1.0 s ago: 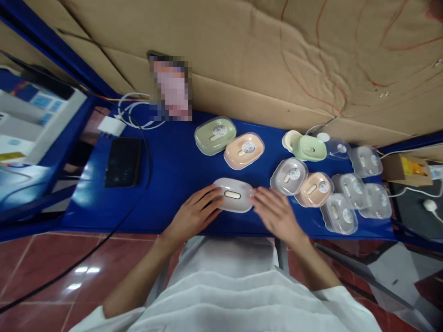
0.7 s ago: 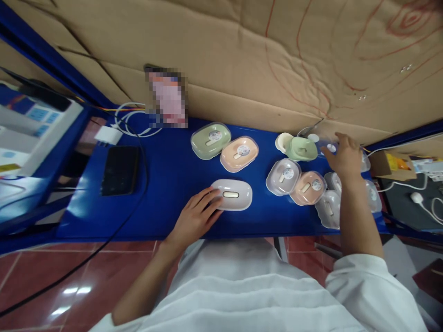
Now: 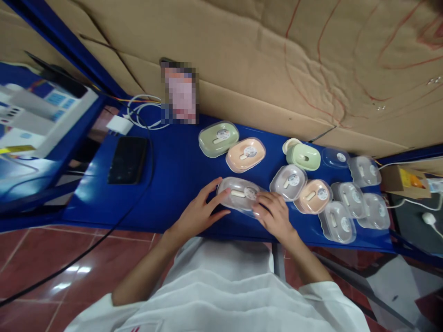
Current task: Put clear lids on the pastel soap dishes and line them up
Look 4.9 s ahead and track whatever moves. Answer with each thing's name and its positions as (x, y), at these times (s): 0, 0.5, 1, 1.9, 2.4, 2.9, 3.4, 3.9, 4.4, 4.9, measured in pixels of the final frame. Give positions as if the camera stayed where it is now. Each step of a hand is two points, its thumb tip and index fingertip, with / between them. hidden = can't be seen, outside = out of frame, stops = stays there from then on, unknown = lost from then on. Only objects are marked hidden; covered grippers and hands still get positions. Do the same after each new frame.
lilac soap dish: (238, 196) (238, 190) (236, 187) (235, 189) (234, 187) (241, 169) (249, 162) stops
clear lid with sticker: (242, 194) (237, 188) (235, 185) (235, 186) (234, 185) (241, 166) (249, 159) stops
lilac soap dish with clear lid: (289, 183) (289, 183) (289, 183) (289, 183) (289, 183) (287, 186) (253, 191) (207, 165) stops
green slotted soap dish tray: (305, 157) (305, 157) (305, 157) (305, 157) (305, 157) (305, 157) (304, 156) (261, 196) (236, 203) (250, 198)
cream soap dish base: (291, 148) (291, 148) (291, 148) (291, 148) (291, 148) (291, 148) (291, 148) (291, 148) (278, 172) (249, 212)
left hand: (226, 210)/(230, 190) (225, 206)/(228, 182) (222, 201)/(224, 180) (224, 204)/(225, 181) (225, 202)/(224, 181) (234, 182)/(229, 163) (247, 223)/(249, 206) (204, 184)/(205, 173) (221, 219)/(227, 213) (235, 213)/(240, 208)
right hand: (253, 209)/(246, 206) (244, 204)/(234, 193) (241, 202)/(229, 188) (239, 203)/(228, 193) (238, 201)/(228, 189) (269, 202)/(280, 184) (299, 168)/(302, 155) (252, 211)/(254, 198) (269, 186)/(274, 176) (267, 221)/(265, 209)

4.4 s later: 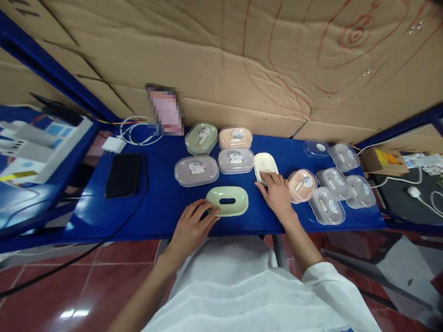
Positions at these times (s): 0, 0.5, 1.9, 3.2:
green slotted soap dish tray: (227, 200) (239, 193) (238, 194) (242, 192)
cream soap dish base: (266, 169) (242, 208) (238, 198) hidden
clear lid with sticker: (316, 148) (316, 148) (306, 151) (242, 190)
left hand: (215, 218)/(220, 211) (227, 210)/(230, 204) (227, 209)/(231, 203) (236, 208)/(241, 177)
right hand: (257, 182)/(261, 173) (259, 213)/(255, 202) (304, 160)/(310, 151) (245, 210)/(236, 194)

